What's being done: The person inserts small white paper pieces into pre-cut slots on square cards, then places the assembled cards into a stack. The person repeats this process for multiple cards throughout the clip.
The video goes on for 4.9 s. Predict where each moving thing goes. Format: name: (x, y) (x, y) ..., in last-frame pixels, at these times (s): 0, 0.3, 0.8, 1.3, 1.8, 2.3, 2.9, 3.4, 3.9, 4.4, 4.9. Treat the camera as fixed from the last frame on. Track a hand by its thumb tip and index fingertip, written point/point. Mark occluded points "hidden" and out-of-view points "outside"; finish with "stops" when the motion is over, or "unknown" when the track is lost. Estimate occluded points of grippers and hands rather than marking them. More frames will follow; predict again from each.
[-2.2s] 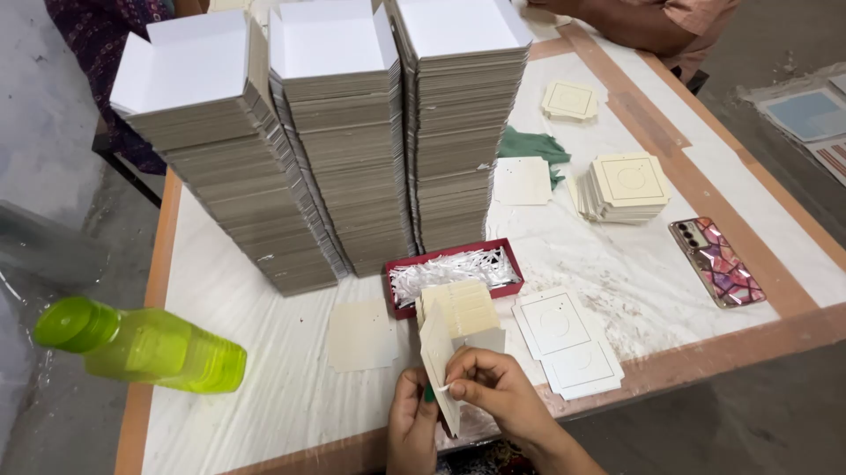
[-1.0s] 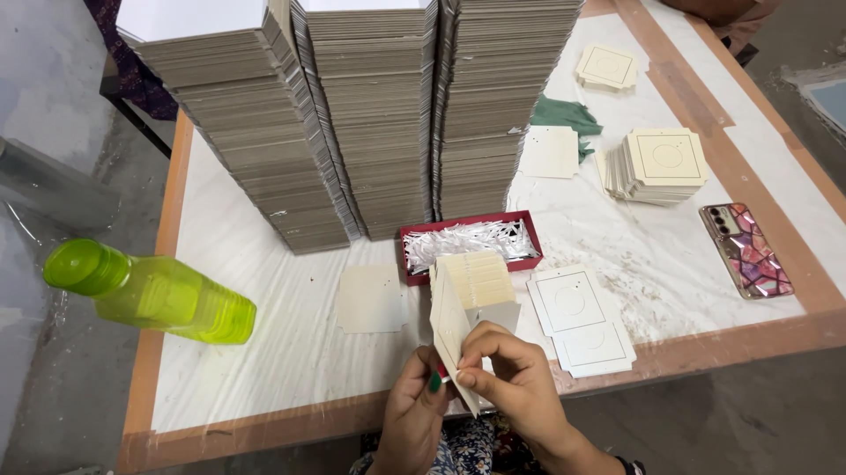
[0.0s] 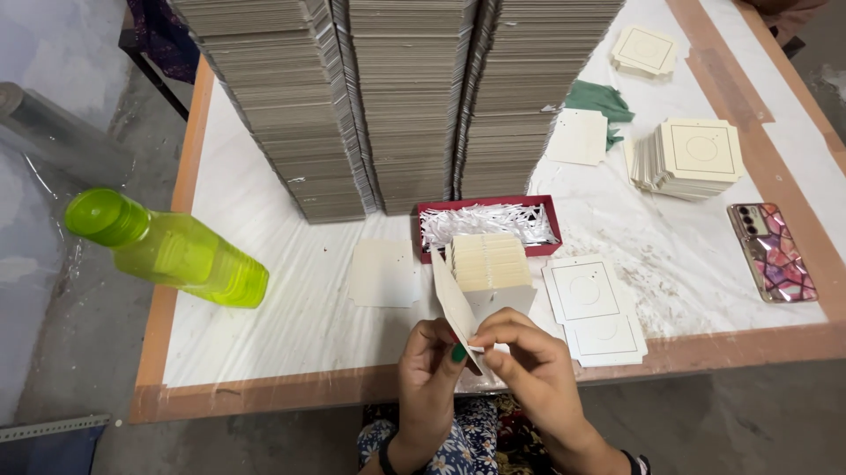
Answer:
cream square card: (453, 303) (441, 310) (435, 315) (436, 311) (435, 318) (429, 334) (496, 323) (493, 311) (509, 311) stops
small white paper strip: hidden hidden hidden hidden hidden hidden hidden hidden hidden (515, 213) (530, 199)
left hand: (457, 348)/(457, 337) (456, 355)/(454, 341) (456, 360)/(454, 336) (458, 361)/(456, 338) (455, 359)/(454, 339) (459, 351)/(442, 328) (484, 410)/(481, 376) (514, 370)/(503, 348) (499, 369)/(504, 350) (473, 347)/(482, 337) (494, 276)/(502, 263)
right hand: (489, 357)/(474, 347) (471, 373)/(470, 346) (473, 371)/(470, 349) (476, 370)/(472, 347) (478, 366)/(472, 347) (479, 366)/(477, 353) (527, 312)/(528, 311) (499, 310)/(499, 294) (507, 232)/(503, 229) (521, 224)/(518, 223) (531, 203)/(530, 206)

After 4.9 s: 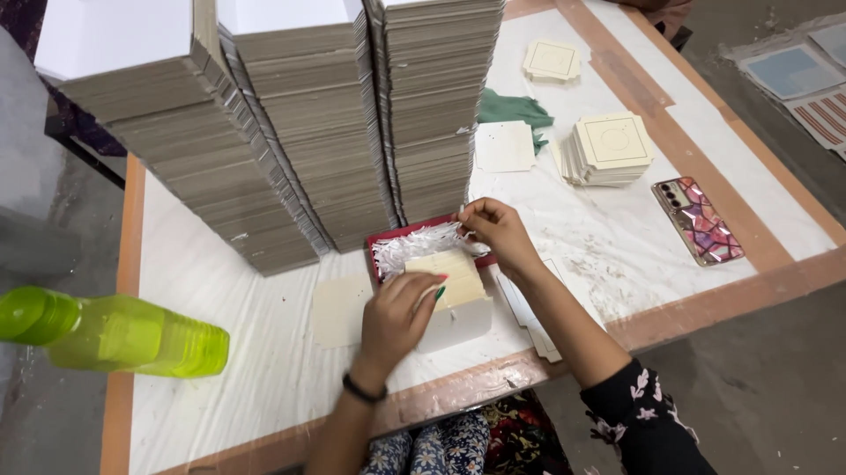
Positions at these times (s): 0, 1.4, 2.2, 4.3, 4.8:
small white paper strip: (461, 211) hidden (485, 366) hidden hidden
left hand: (435, 292)/(440, 278) (476, 398)/(479, 373) (487, 396)/(494, 389) unknown
right hand: (463, 215)/(463, 218) (648, 400)/(641, 369) (496, 352)/(490, 352) unknown

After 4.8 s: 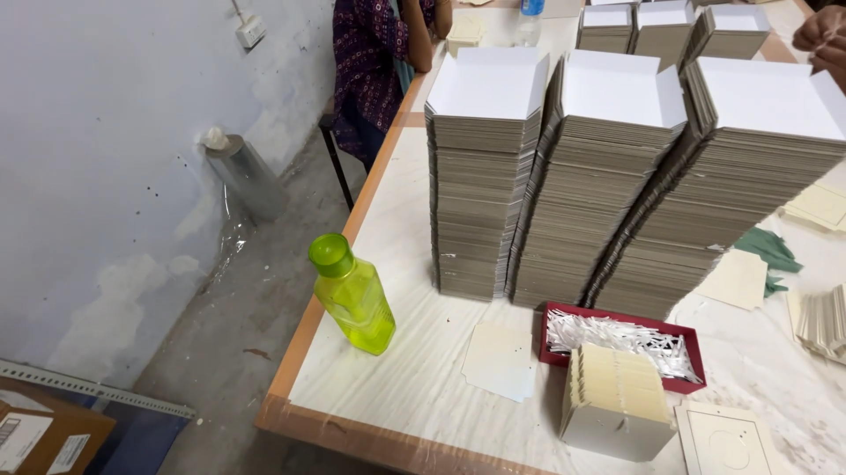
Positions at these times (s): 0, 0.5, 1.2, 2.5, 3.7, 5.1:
cream square card: (727, 442) (747, 439) (775, 435) outside (758, 469) (638, 423)

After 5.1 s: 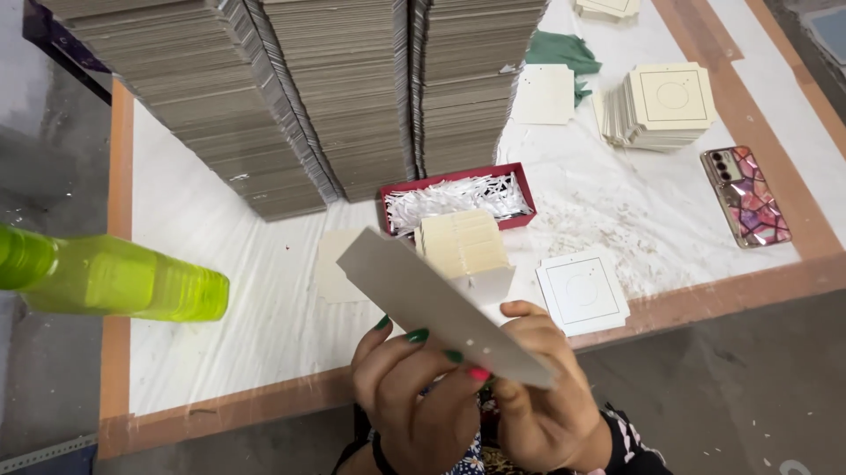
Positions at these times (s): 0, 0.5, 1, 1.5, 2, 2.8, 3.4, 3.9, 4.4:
cream square card: (443, 310) (398, 338) (410, 318) (437, 290) (447, 297) (459, 313) (419, 303) (462, 328) (456, 341)
left hand: (481, 364)/(472, 363) (449, 383)/(418, 386) (428, 363)/(410, 336) (433, 342)/(434, 337) (440, 339)/(445, 333) (457, 348)/(454, 336) (450, 354)/(437, 344) unknown
right hand: (501, 379)/(490, 353) (424, 418)/(444, 391) (430, 409)/(441, 404) (461, 368)/(462, 348) (473, 343)/(473, 344) (474, 353)/(473, 342) (463, 374)/(467, 351) (492, 373)/(509, 371) (494, 350)/(496, 344)

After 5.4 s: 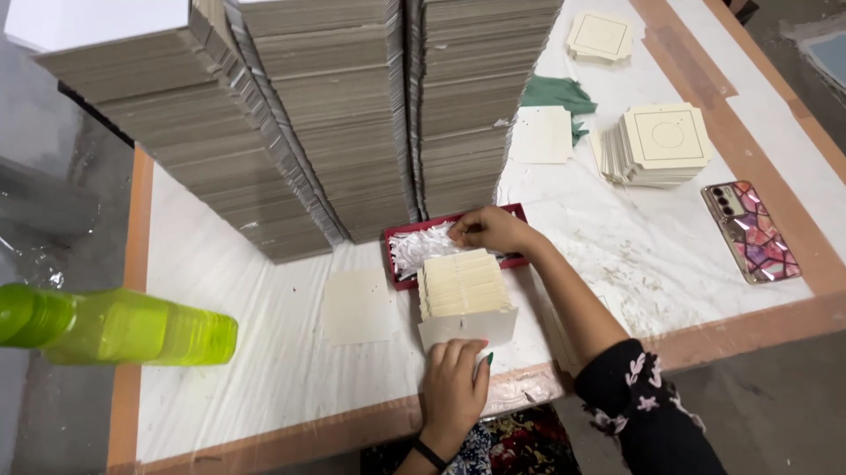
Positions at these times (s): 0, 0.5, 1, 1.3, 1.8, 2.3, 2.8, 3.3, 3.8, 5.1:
small white paper strip: hidden hidden hidden hidden hidden hidden (490, 206) (492, 266) (496, 352) (475, 362)
left hand: (483, 361)/(481, 345) (480, 364)/(482, 349) (483, 371)/(485, 361) (453, 358)/(458, 348) (437, 339)/(439, 320) (421, 358)/(422, 339) (421, 340)/(422, 322) (502, 334)/(499, 322) (500, 378)/(485, 371) (462, 369)/(423, 312)
right hand: (461, 245)/(453, 239) (467, 241)/(461, 239) (487, 224)/(476, 221) (499, 217)/(489, 212) (502, 226)/(495, 218) (490, 237)/(487, 234) (491, 213)/(488, 208) (501, 289)/(491, 263) (498, 352)/(504, 331) (483, 370)/(478, 361)

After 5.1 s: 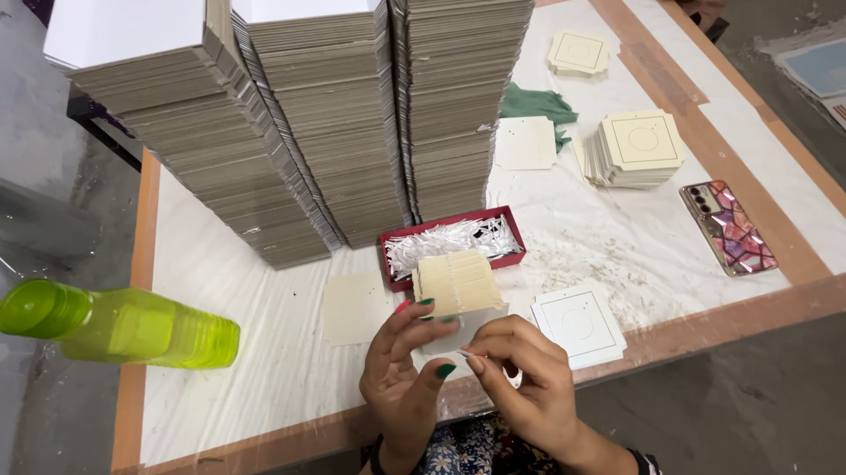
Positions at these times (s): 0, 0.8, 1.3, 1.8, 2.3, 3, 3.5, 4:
cream square card: (578, 326) (578, 326) (578, 326) (567, 315) (497, 354) (421, 354) (429, 347) (453, 369)
small white paper strip: (465, 354) hidden hidden hidden hidden (434, 368) (435, 361) (470, 356)
left hand: (453, 360)/(416, 308) (479, 349)/(465, 331) (411, 360)/(401, 348) (411, 365)/(403, 353) (495, 357)/(473, 304) (401, 370)/(404, 344) (426, 361)/(417, 355) (436, 375)/(429, 357)
right hand: (473, 361)/(469, 353) (506, 335)/(503, 332) (564, 299)/(570, 295) (583, 276)/(582, 276) (516, 279)/(519, 278) (444, 368)/(444, 358) (434, 381)/(439, 346) (478, 360)/(479, 356)

